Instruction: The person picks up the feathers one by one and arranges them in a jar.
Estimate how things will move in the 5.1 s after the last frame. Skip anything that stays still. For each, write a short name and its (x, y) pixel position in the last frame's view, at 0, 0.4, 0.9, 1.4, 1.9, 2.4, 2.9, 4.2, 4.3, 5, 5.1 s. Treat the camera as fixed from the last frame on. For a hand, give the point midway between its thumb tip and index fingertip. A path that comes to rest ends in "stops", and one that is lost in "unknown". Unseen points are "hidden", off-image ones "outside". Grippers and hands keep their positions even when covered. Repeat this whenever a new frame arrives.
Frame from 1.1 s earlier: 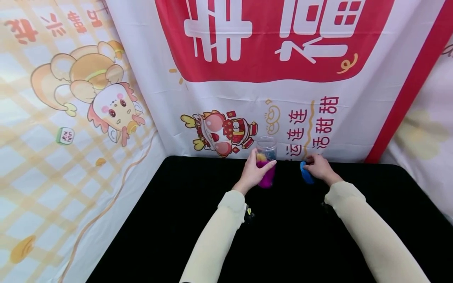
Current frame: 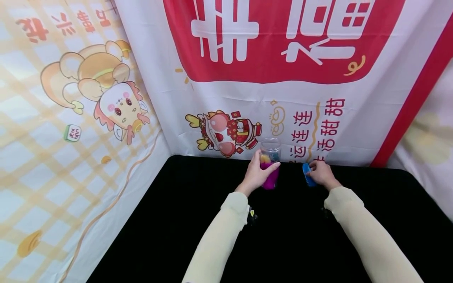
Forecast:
blue feather: (309, 175) (309, 176) (308, 172) (306, 169) (306, 167) (305, 166) (303, 164) (303, 156) (303, 156) (301, 152) (300, 151)
right hand: (304, 170) (303, 170) (305, 166) (304, 161) (304, 159) (303, 159) (301, 158) (302, 148) (302, 147) (300, 143) (300, 143)

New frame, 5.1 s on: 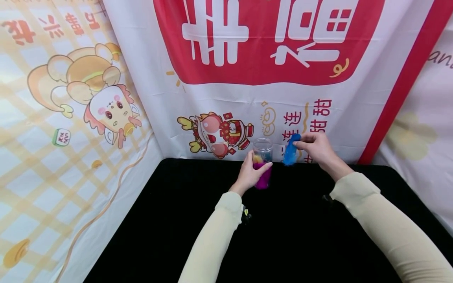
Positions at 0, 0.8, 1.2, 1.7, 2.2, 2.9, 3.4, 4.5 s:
blue feather: (291, 150) (287, 146) (284, 142) (281, 136) (276, 130) (268, 135) (267, 141) (265, 158)
right hand: (290, 142) (285, 139) (282, 134) (281, 127) (277, 121) (268, 125) (266, 132) (264, 142)

